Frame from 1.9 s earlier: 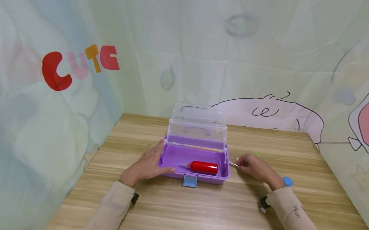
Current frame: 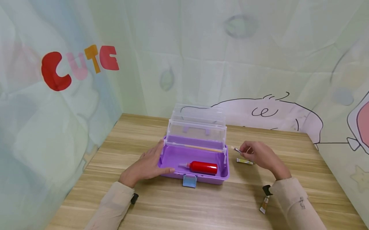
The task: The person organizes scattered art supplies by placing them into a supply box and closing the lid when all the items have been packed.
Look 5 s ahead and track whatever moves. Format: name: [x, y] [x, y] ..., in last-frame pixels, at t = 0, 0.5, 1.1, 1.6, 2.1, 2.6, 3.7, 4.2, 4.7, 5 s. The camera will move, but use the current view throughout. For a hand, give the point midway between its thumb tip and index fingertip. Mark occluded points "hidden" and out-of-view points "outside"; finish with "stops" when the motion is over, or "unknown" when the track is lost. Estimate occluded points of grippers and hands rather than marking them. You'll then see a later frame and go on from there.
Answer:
yellow-handled paintbrush: [239, 151] [237, 147] [232, 143] [226, 140] [218, 137] [212, 136] [194, 135] [187, 135] [184, 133] [180, 133]
right hand: [233, 154] [231, 150] [226, 145] [220, 142] [213, 140] [207, 139] [189, 137] [183, 136] [179, 135] [175, 135]

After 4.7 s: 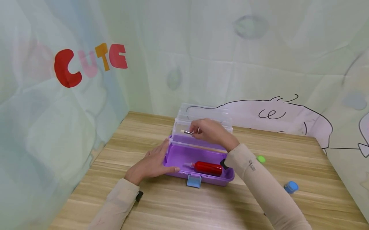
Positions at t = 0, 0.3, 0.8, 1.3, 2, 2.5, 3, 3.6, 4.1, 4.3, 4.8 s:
yellow-handled paintbrush: [190, 133] [186, 132] [185, 136] [185, 139] [198, 145] [202, 145] stops
right hand: [185, 135] [181, 134] [181, 138] [182, 141] [190, 142] [200, 140] [216, 138] [232, 144] [244, 155] [248, 161] [258, 180]

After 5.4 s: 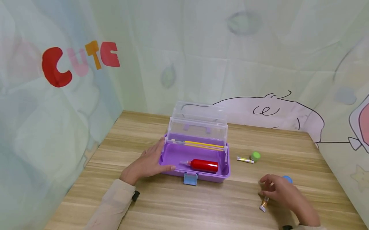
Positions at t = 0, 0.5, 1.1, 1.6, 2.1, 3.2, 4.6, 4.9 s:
ochre paint tube: [265, 203] [264, 204] [265, 203] [273, 206] [273, 202] [263, 176] [241, 143] [235, 138]
right hand: [251, 187] [255, 190] [261, 195] [254, 193] [255, 194] [255, 178] [233, 145] [227, 140]

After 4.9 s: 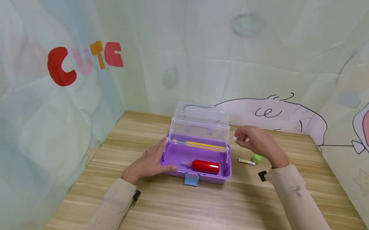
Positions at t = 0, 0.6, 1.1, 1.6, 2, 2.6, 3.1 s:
ochre paint tube: [236, 139] [228, 131] [222, 125] [217, 121] [215, 120] [216, 121] [216, 123]
right hand: [228, 141] [220, 134] [214, 127] [209, 123] [206, 121] [208, 123] [208, 123]

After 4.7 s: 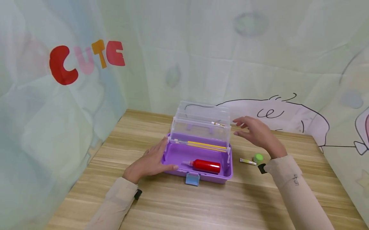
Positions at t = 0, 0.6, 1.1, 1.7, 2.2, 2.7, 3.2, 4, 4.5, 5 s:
yellow paint tube: [248, 162] [248, 162] [248, 162] [247, 160] [246, 162] [245, 162] [242, 161] [242, 160] [239, 161] [238, 160]
right hand: [226, 128] [234, 140] [236, 151] [236, 160] [237, 161] [235, 162] [235, 162] [233, 160] stops

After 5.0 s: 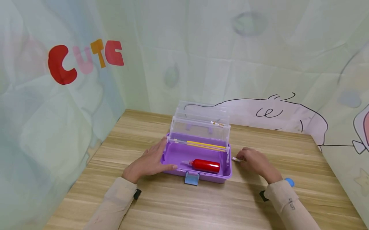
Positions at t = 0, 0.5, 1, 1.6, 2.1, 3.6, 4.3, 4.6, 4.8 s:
yellow paint tube: [238, 160] [238, 156] [239, 149] [238, 139] [235, 132] [216, 119] [218, 121] stops
right hand: [230, 160] [232, 156] [233, 150] [232, 142] [228, 135] [210, 121] [211, 122] [213, 121] [215, 120]

